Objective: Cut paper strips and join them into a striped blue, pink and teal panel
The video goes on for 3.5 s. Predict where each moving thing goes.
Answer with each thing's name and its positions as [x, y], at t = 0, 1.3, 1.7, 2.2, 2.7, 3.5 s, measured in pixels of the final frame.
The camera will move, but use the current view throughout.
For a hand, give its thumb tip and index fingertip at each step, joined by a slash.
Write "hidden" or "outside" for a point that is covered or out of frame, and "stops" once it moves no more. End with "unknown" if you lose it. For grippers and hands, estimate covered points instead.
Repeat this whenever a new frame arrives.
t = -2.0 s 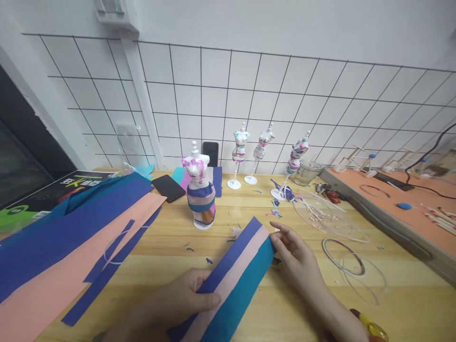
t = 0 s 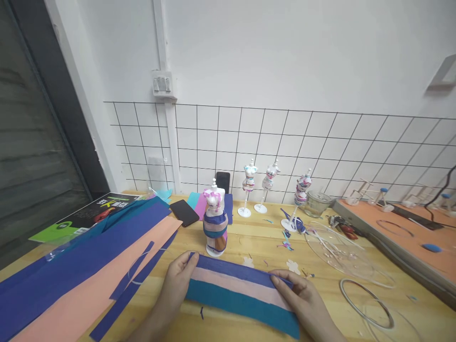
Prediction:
striped blue, pink and teal paper panel: [239, 290] [242, 295] [240, 296] [240, 295] [238, 296] [235, 299]
left hand: [204, 251]/[204, 263] [209, 263]/[209, 263] [204, 258]/[207, 254] [207, 259]/[205, 250] [208, 261]/[206, 252] [205, 258]/[197, 243]
right hand: [272, 276]/[267, 276] [273, 273]/[273, 289] [274, 272]/[273, 289] [274, 271]/[274, 289] [270, 274]/[269, 286] [268, 279]/[269, 295]

